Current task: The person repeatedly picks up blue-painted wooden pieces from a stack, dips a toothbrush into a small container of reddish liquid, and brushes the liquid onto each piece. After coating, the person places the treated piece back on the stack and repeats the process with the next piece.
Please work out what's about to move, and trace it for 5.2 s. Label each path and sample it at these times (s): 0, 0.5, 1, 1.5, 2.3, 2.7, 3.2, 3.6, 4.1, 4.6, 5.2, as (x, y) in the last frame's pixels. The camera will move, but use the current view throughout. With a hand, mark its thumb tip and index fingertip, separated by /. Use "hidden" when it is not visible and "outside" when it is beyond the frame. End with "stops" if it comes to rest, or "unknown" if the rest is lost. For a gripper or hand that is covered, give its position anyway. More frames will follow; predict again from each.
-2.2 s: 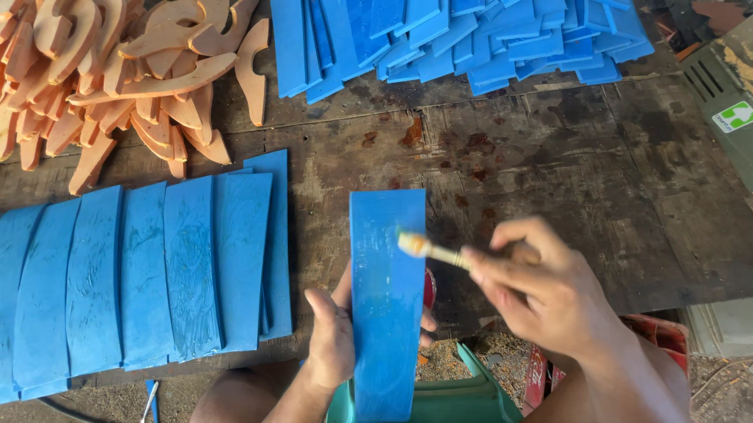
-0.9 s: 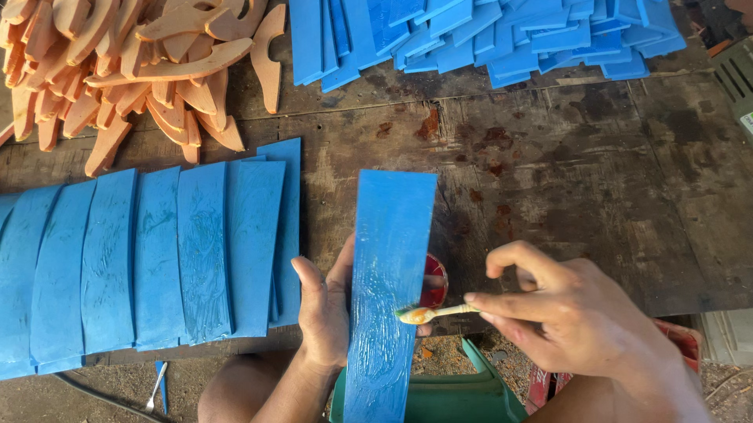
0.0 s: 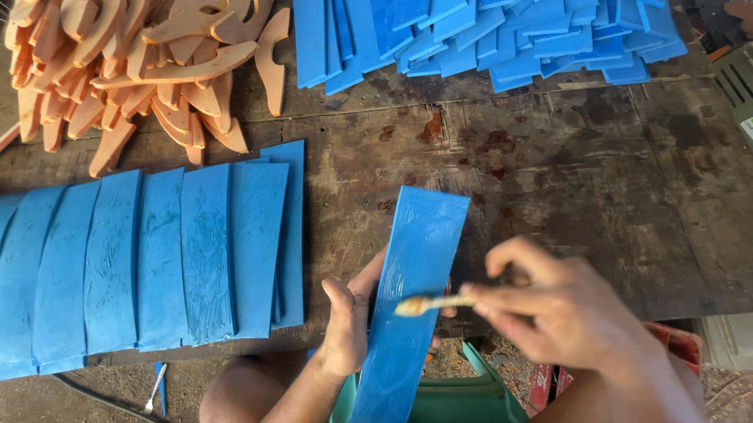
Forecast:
green and white toothbrush: (451, 302) (498, 222) (534, 192) (550, 202) (571, 287) (429, 370) (506, 283) (503, 276) (504, 277) (518, 276) (504, 273)
long blue strip: (408, 305) (409, 302) (414, 302) (446, 327) (438, 259) (342, 282) (256, 231) (253, 232) (255, 235) (251, 245) (251, 245)
left hand: (321, 286)/(414, 241) (323, 284)/(425, 246) (329, 293)/(426, 249) (344, 281)/(463, 282) (340, 284)/(384, 303) (342, 280)/(353, 281) (279, 255)/(190, 217) (273, 253)/(213, 230) (284, 256)/(229, 229) (215, 312)/(204, 270) (244, 339)/(215, 290)
right hand: (479, 315)/(461, 306) (533, 250)/(525, 225) (563, 222)/(564, 197) (552, 302)/(497, 207) (462, 347)/(499, 269) (417, 354)/(399, 311) (464, 299)/(482, 220) (466, 299)/(480, 219) (470, 302)/(480, 220) (479, 299)/(492, 217) (471, 297)/(477, 221)

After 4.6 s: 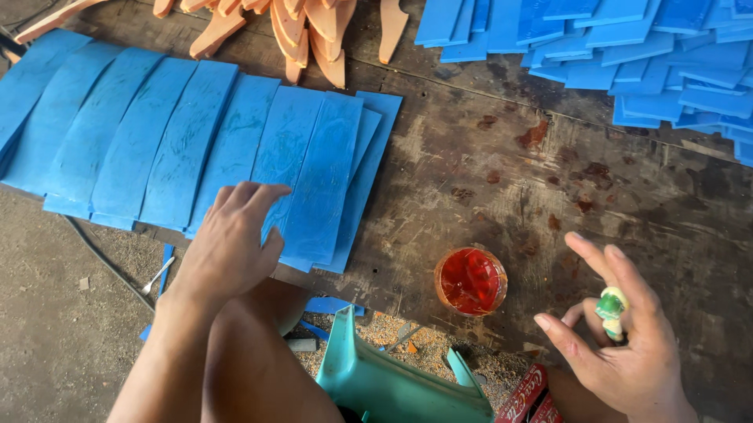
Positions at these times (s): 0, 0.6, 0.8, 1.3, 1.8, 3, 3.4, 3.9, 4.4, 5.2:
green and white toothbrush: (612, 315) (600, 306) (603, 309) (604, 313) (382, 246) (370, 249) (350, 249) (357, 218) (688, 246) (553, 262)
long blue strip: (440, 14) (440, 14) (440, 14) (440, 14) (440, 14) (440, 14) (440, 14) (440, 14) (440, 14) (427, 143)
left hand: (279, 229)/(284, 184) (291, 265)/(284, 207) (294, 274)/(290, 204) (295, 275)/(314, 196) (176, 254)/(153, 248) (182, 259)/(157, 243) (180, 265)/(156, 250) (163, 261)/(137, 245) (447, 28)/(422, 24) (397, 201)/(392, 192)
right hand: (548, 321)/(614, 246) (541, 315)/(598, 243) (545, 319)/(602, 245) (547, 321)/(606, 246) (371, 263)/(375, 242) (351, 264)/(347, 250) (334, 258)/(335, 239) (342, 232)/(345, 208) (636, 235)/(605, 233) (584, 296)/(590, 277)

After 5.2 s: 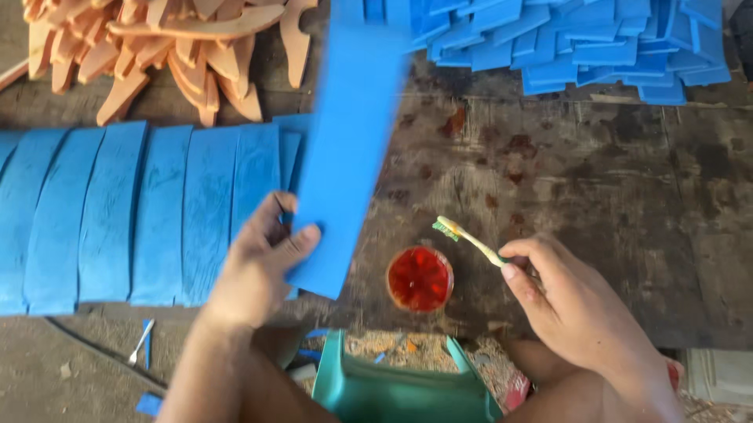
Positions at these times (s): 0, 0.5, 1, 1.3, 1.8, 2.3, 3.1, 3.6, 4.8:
green and white toothbrush: (480, 246) (565, 140) (504, 163) (509, 196) (503, 208) (463, 254) (453, 289) (456, 294) (590, 227)
long blue strip: (345, 159) (408, 241) (402, 280) (398, 300) (392, 320) (320, 275) (321, 255) (376, 329) (333, 289)
left hand: (312, 228)/(306, 219) (354, 307)/(360, 268) (438, 193)/(433, 172) (436, 205)/(438, 198) (425, 240)/(427, 231) (287, 227)/(332, 209) (274, 220)/(314, 223) (341, 289)/(366, 283) (294, 257)/(316, 234)
right hand: (511, 272)/(516, 252) (535, 184)/(513, 166) (465, 201)/(480, 192) (457, 214)/(471, 207) (440, 236)/(444, 226) (477, 288)/(488, 275) (486, 336)/(486, 310) (469, 326)/(479, 303) (626, 261)/(574, 241)

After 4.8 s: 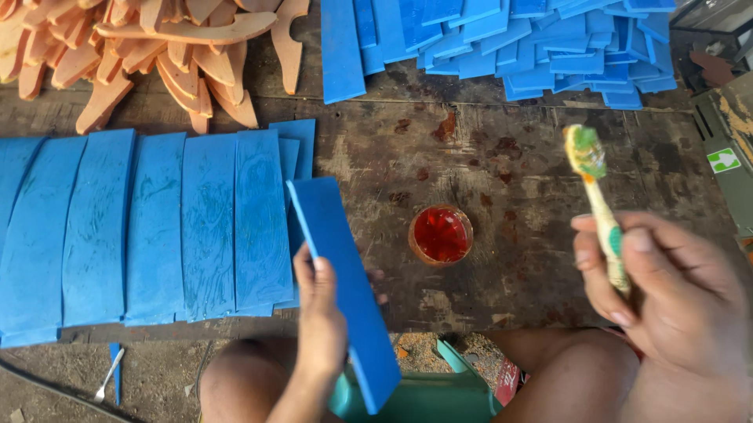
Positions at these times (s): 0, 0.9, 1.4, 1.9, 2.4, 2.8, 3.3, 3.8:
green and white toothbrush: (601, 211) (437, 230) (474, 196) (473, 205) (522, 165) (498, 185) (473, 220) (453, 227)
long blue strip: (347, 291) (411, 241) (417, 250) (411, 250) (424, 254) (426, 266) (425, 262) (422, 258)
left hand: (318, 258)/(331, 236) (342, 224)/(407, 195) (349, 238)/(416, 204) (335, 232)/(407, 198) (381, 231)/(426, 213) (400, 249)/(444, 230) (405, 250)/(438, 235) (414, 254)/(430, 225)
right hand: (637, 239)/(587, 225) (467, 244)/(450, 237) (492, 223)/(480, 211) (499, 230)/(484, 214) (537, 204)/(536, 178) (520, 217)/(509, 192) (496, 247)/(486, 219) (485, 259)/(476, 228)

